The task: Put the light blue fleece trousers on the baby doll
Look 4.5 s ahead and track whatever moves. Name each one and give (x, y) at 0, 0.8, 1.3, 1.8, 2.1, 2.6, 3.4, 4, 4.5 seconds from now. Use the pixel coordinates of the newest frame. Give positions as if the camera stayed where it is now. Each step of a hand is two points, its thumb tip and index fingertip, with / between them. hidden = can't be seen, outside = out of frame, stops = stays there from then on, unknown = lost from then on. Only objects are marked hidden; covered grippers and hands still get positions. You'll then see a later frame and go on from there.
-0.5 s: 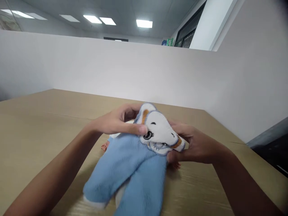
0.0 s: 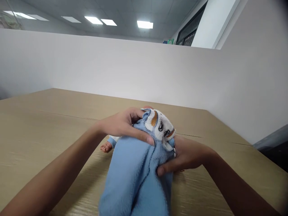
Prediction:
light blue fleece trousers: (142, 162) (161, 156) (157, 163) (160, 156) (161, 154) (159, 212) outside (143, 213) outside
left hand: (155, 146)/(154, 137) (152, 135)/(156, 132) (148, 143)/(145, 143) (133, 154)/(135, 153) (140, 152)/(131, 150) outside/(158, 195) outside/(129, 205) (125, 201)/(129, 184) outside/(121, 207)
right hand: (159, 174)/(145, 143) (176, 171)/(155, 147) (179, 192)/(154, 173) (163, 148)/(148, 136) (175, 160)/(146, 129) outside/(153, 186) (144, 214)/(144, 200) (142, 199)/(143, 197) outside

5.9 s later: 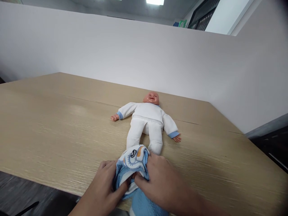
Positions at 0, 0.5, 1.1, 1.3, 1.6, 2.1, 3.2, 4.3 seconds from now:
light blue fleece trousers: (134, 175) (136, 175) (144, 159) (145, 159) (150, 162) (157, 162) (158, 160) (159, 156)
left hand: (126, 177)/(130, 168) (124, 179)/(127, 158) (125, 146)/(128, 138) (126, 147)/(130, 137) (131, 145)/(132, 132) (161, 150)/(157, 142) (162, 153)/(157, 153) (155, 158)/(157, 154)

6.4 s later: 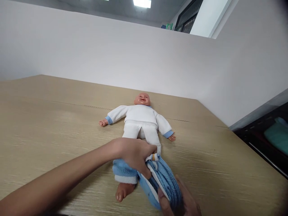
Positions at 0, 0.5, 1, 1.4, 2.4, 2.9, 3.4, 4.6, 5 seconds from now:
light blue fleece trousers: (154, 179) (154, 179) (153, 170) (153, 156) (148, 151) (142, 152) (143, 154) (140, 143) (139, 142)
left hand: (149, 181)/(152, 159) (149, 182)/(155, 158) (152, 174)/(157, 150) (153, 162)/(159, 148) (134, 127)/(130, 130) (132, 131)/(131, 129) unknown

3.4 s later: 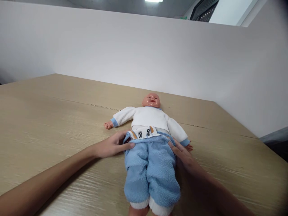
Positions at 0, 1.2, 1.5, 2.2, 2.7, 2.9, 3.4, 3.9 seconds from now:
light blue fleece trousers: (151, 165) (148, 151) (147, 150) (149, 150) (149, 153) (149, 152) (149, 158) (147, 155)
right hand: (169, 141)/(162, 135) (166, 130)/(164, 129) (167, 129)/(161, 127) (170, 139)/(165, 127) unknown

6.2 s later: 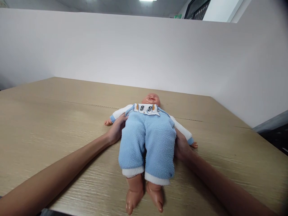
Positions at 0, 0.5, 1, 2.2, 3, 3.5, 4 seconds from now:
light blue fleece trousers: (147, 138) (146, 139) (148, 144) stops
left hand: (132, 118)/(129, 119) (134, 116)/(134, 115) (132, 113)/(132, 116) (131, 111)/(130, 112) (130, 113)/(130, 114) (129, 114)/(129, 114) (128, 115)/(128, 113)

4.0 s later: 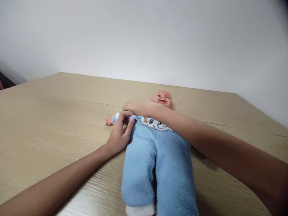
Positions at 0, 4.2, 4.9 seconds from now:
light blue fleece trousers: (158, 161) (151, 154) (152, 157)
left hand: (134, 119)/(134, 118) (151, 108)/(150, 108) (136, 121)/(139, 112)
right hand: (130, 113)/(128, 117) (151, 109)/(155, 109) (154, 116)/(162, 121)

